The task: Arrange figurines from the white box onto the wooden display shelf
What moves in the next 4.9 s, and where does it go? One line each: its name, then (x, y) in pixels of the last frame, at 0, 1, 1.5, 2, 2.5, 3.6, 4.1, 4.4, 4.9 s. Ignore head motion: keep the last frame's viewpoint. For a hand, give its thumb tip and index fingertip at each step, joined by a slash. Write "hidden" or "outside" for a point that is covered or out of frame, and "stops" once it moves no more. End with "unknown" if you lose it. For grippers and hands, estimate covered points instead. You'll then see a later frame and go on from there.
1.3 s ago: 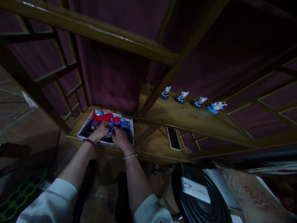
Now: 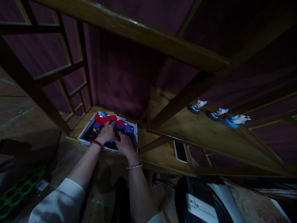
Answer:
figurine with purple base: hidden hidden hidden (113, 131) (113, 130) (113, 131) (115, 131) (116, 132) (122, 134)
left hand: (113, 130)/(117, 125) (112, 130)/(115, 128) (109, 128)/(113, 128) (110, 130)/(113, 128) (113, 131)/(115, 127) (111, 130)/(115, 125) (113, 130)/(118, 126) (111, 130)/(116, 126) (105, 130)/(110, 128)
right hand: (115, 137)/(115, 132) (114, 138)/(114, 133) (115, 136)/(113, 134) (115, 134)/(112, 133) (116, 137)/(113, 127) (119, 131)/(117, 127) (117, 132)/(116, 127) (118, 132)/(116, 128) (123, 133)/(121, 130)

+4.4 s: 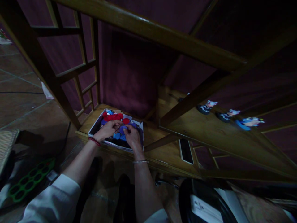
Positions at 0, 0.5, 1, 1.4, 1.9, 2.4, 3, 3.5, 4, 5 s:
figurine with purple base: (123, 129) (128, 132) (126, 136) stops
left hand: (119, 127)/(123, 124) (113, 127)/(117, 125) (117, 129)/(122, 127) (117, 129)/(121, 127) (119, 130)/(123, 126) (119, 130)/(123, 126) (119, 129)/(121, 123) (119, 129)/(121, 125) (117, 129)/(120, 125) (121, 129)/(124, 126)
right hand: (125, 129)/(124, 126) (130, 131)/(128, 128) (128, 135)/(126, 131) (126, 136)/(123, 131) (132, 129)/(131, 124) (129, 130)/(130, 124) (122, 136)/(119, 130) (133, 130)/(130, 126) stops

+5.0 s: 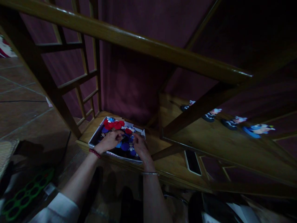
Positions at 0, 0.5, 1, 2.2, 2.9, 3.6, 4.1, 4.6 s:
blue-haired figurine with red base: (110, 122) (110, 122) (110, 122) (110, 121) (113, 124) (120, 138) (121, 140) (123, 141)
left hand: (121, 138)/(125, 135) (124, 139)/(127, 135) (123, 138)/(126, 134) (114, 127)/(115, 122) (113, 128)/(116, 128) (116, 147)/(118, 146) (119, 147)/(119, 149) (121, 143)/(123, 135)
right hand: (135, 138)/(132, 134) (134, 140)/(131, 133) (132, 140)/(130, 135) (130, 142)/(129, 137) (129, 143)/(128, 138) (128, 139)/(127, 134) (126, 142)/(124, 137) (128, 143)/(125, 140)

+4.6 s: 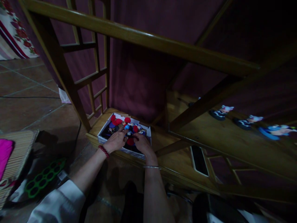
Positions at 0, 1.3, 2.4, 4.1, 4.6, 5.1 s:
blue and white figurine: hidden hidden hidden (129, 127) (132, 129) (135, 133)
left hand: (127, 138)/(129, 131) (125, 135)/(129, 130) (129, 126)/(130, 123) (129, 125)/(132, 125) (131, 128)/(134, 126) (126, 128)/(129, 125)
right hand: (134, 139)/(131, 136) (132, 137)/(129, 131) (132, 136)/(129, 133) (134, 136)/(131, 132) (132, 132)/(136, 125) (131, 134)/(131, 131)

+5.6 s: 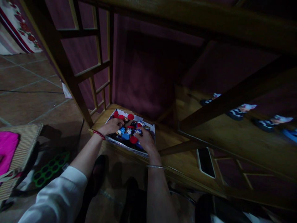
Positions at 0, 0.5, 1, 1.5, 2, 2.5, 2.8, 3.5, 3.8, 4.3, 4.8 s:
blue and white figurine: (139, 131) (142, 133) (142, 133) (143, 132) (144, 132) (145, 131) (146, 130) (147, 130) (147, 131) (147, 131) (145, 131)
left hand: (121, 125)/(125, 125) (120, 129)/(123, 128) (125, 132)/(125, 134) (134, 143)/(132, 139) (136, 142)/(134, 136) (134, 135)/(136, 137) (138, 145)/(137, 138) (133, 141)/(136, 137) (131, 140)/(133, 134) (124, 135)/(127, 128) (123, 133)/(124, 127)
right hand: (136, 134)/(136, 129) (140, 134)/(139, 131) (140, 134)/(139, 130) (141, 133)/(141, 129) (142, 133)/(141, 129) (143, 132)/(143, 128) (144, 132)/(144, 128) (145, 131)/(144, 128) (145, 131)/(145, 127) (145, 131)/(144, 128) (143, 132)/(142, 128)

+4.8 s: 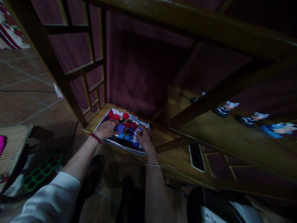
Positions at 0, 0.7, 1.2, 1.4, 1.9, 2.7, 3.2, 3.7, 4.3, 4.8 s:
dark figurine with purple base: (120, 128) (121, 129) (125, 126) (127, 125) (130, 129) (129, 129) (129, 129) (129, 129) hidden hidden
left hand: (118, 132)/(119, 126) (119, 132)/(120, 127) (126, 126)/(122, 126) (128, 127)/(125, 127) (129, 134)/(129, 132) (127, 135)/(134, 128) (126, 135)/(133, 129) (128, 135)/(133, 127) (128, 137)/(131, 134) (128, 137)/(130, 133)
right hand: (137, 131)/(137, 127) (135, 131)/(134, 127) (133, 130)/(133, 126) (134, 130)/(134, 125) (134, 130)/(133, 125) (134, 130)/(133, 126) (134, 130)/(134, 125) (135, 129)/(134, 125) (133, 131)/(132, 128) (133, 132)/(131, 129)

